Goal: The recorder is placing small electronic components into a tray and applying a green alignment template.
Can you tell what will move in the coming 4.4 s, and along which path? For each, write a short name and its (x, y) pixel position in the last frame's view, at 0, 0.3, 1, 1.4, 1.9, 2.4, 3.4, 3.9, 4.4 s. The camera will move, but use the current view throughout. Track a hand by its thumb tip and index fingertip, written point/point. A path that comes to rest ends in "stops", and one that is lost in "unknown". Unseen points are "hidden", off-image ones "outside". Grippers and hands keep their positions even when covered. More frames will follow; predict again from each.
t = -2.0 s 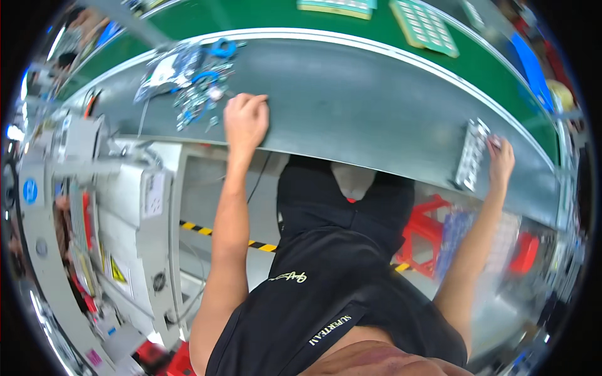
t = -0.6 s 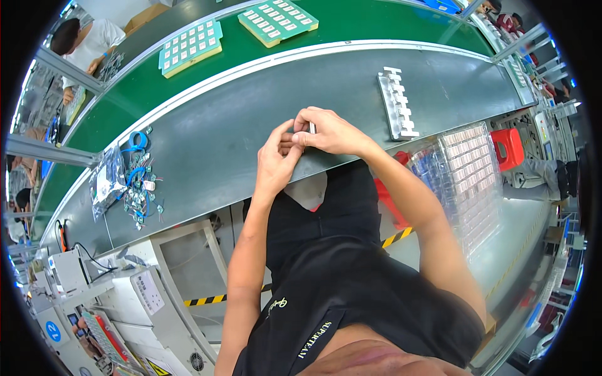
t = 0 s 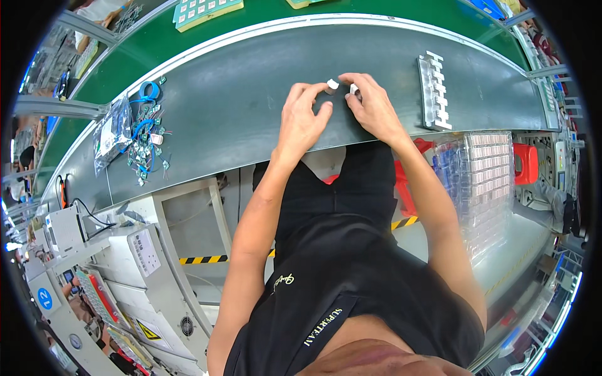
small pink-and-white component: (332, 84) (332, 86) (340, 107) (344, 110) (344, 110) (344, 110) (344, 110) hidden hidden
left hand: (327, 104)/(325, 90) (330, 98)/(327, 77) (338, 115)/(338, 101) (320, 112)/(318, 92) (308, 104)/(308, 89) (302, 101)/(305, 90) (319, 102)/(324, 93) (300, 100)/(305, 88) (302, 100)/(306, 91)
right hand: (351, 94)/(344, 77) (353, 95)/(351, 82) (356, 97)/(354, 88) (331, 104)/(331, 95) (443, 130)/(445, 123) (494, 196)/(497, 193) (366, 118)/(368, 103) (477, 166)/(482, 158) (488, 197)/(491, 195)

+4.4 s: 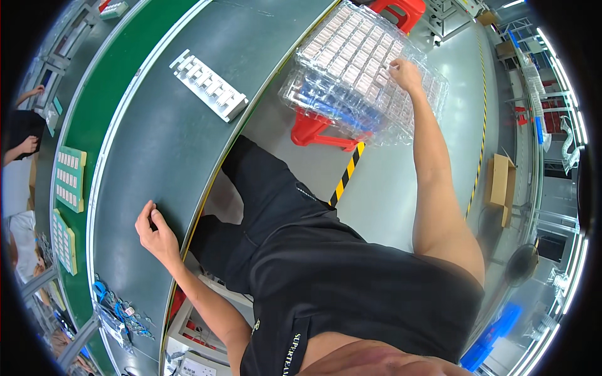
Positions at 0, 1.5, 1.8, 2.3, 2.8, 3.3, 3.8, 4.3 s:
slotted metal fixture: (209, 86) (209, 86) (209, 86) (205, 75) (215, 70) (265, 13) (285, 5) (273, 1)
left hand: (152, 212)/(149, 202) (157, 204)/(156, 197) (156, 208)/(155, 203) (162, 203)/(161, 199) (157, 202)/(158, 196) (112, 160)/(113, 154) (126, 145)/(130, 146) (127, 149)/(130, 146)
right hand: (389, 70)/(391, 64) (377, 47)/(378, 41) (238, 86)/(239, 58) (218, 93)/(226, 60) (220, 70)/(228, 55) (259, 16)/(272, 7) (268, 10)/(280, 1) (252, 12)/(263, 2)

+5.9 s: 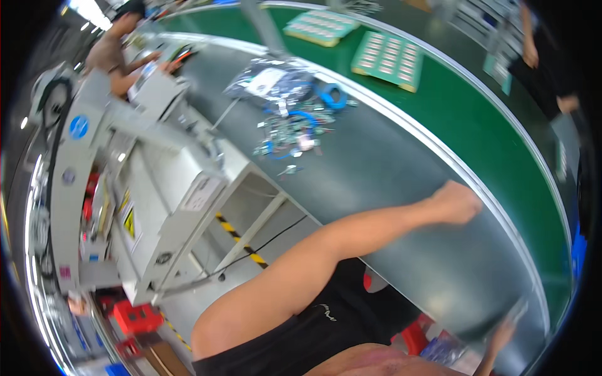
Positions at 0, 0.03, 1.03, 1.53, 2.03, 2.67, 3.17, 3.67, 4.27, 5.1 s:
slotted metal fixture: (509, 320) (510, 319) (509, 312) (509, 313) (508, 313) (507, 316) (535, 293) (544, 287) (558, 276) hidden
stack of clear trays filled with pink components: (453, 374) (453, 374) (453, 374) (453, 374) (453, 374) (453, 374) (453, 374) (453, 374) (461, 344) (457, 340)
left hand: (471, 209)/(472, 213) (469, 208)/(470, 211) (460, 191)/(462, 194) (461, 192)/(463, 195) (462, 195)/(464, 197) (465, 197)/(466, 199) (441, 175)/(446, 178) (427, 104)/(431, 105) (482, 296)/(491, 287) (486, 286)/(485, 276)
right hand: (507, 314)/(511, 318) (506, 313)/(510, 317) (505, 307)/(504, 315) (505, 307)/(504, 316) (505, 308)/(505, 317) (505, 311)/(505, 319) (532, 290)/(528, 297) (537, 276)/(548, 277) outside outside

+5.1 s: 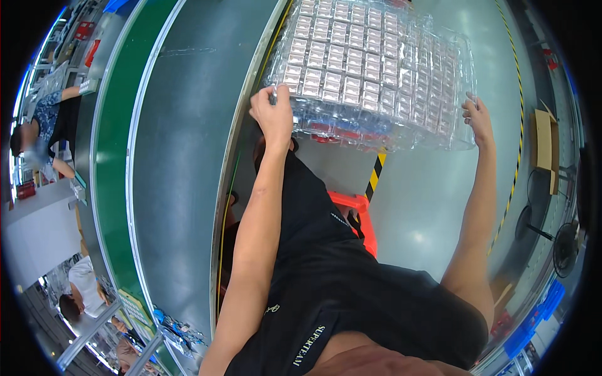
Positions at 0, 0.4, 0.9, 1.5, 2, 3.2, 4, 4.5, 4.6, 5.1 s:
left hand: (281, 88)/(273, 89) (278, 80)/(274, 82) (278, 79)/(277, 74) (279, 78)/(272, 74) (279, 69)/(276, 71) (294, 70)/(277, 65) (285, 63)/(275, 64) (293, 61)/(280, 62) (292, 63)/(283, 61) (293, 65)/(282, 53)
right hand: (466, 100)/(464, 95) (463, 109)/(461, 103) (464, 107)/(465, 101) (466, 102)/(464, 99) (467, 101)/(465, 95) (466, 100)/(463, 101) (463, 102)/(453, 103) (468, 105)/(455, 103) (467, 104)/(455, 101) (470, 111)/(463, 100)

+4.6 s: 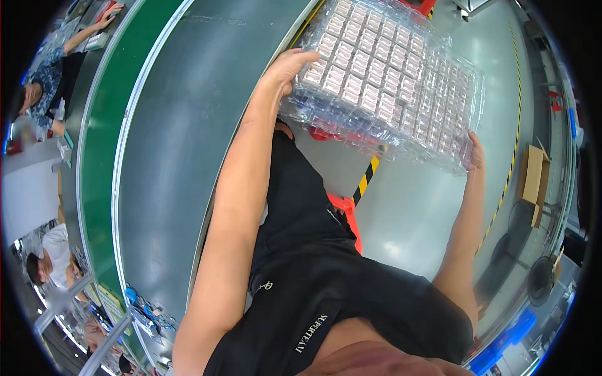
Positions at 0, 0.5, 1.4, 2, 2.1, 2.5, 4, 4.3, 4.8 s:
stack of clear trays filled with pink components: (393, 77) (398, 78) (349, 77) (276, 108) (269, 99) (273, 92) (256, 128) (257, 124) (256, 122)
empty clear plastic tray: hidden hidden hidden (476, 62) (476, 62) hidden (510, 53) (488, 47) (488, 46)
left hand: (317, 56)/(305, 53) (320, 58)/(307, 44) (250, 110)/(228, 86) (249, 256)/(216, 251) (273, 250)/(236, 249) (273, 241)/(239, 239) (193, 276)/(189, 264) (194, 273)/(189, 261) (196, 271)/(191, 260)
right hand: (469, 129)/(458, 123) (471, 136)/(466, 125) (470, 106)/(460, 93) (389, 34)/(370, 29) (372, 11)/(360, 14) outside (485, 66)/(484, 55) (449, 81)/(447, 67) (454, 82)/(453, 67)

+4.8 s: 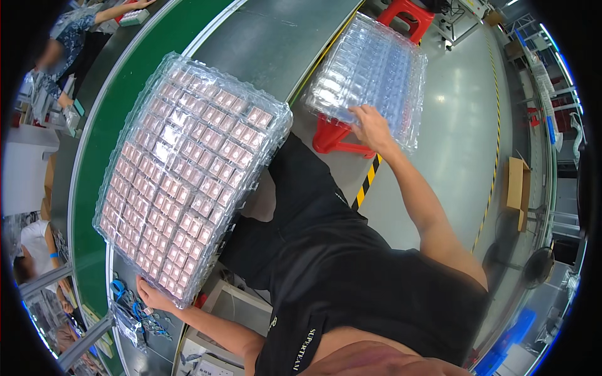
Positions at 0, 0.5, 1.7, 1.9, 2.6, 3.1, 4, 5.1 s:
stack of clear trays filled with pink components: (188, 177) (186, 174) (176, 182) (176, 182) (176, 182) (176, 182) (179, 188) (183, 164)
empty clear plastic tray: (372, 80) (404, 38) outside (108, 123) (69, 201) (81, 186) (73, 207) (73, 207)
left hand: (139, 281)/(138, 274) (139, 279)/(138, 272) (104, 272)/(105, 240) (67, 253)/(82, 206) (58, 208)/(63, 210) (73, 187)/(81, 190) (95, 238)/(101, 236) (138, 214)/(137, 209)
right hand: (355, 124)/(352, 110) (425, 90)/(428, 74) (391, 21)/outside (173, 130)/(134, 153) (217, 68)/(189, 49) (275, 60)/(266, 41) (267, 81)/(264, 78) (282, 87)/(278, 82)

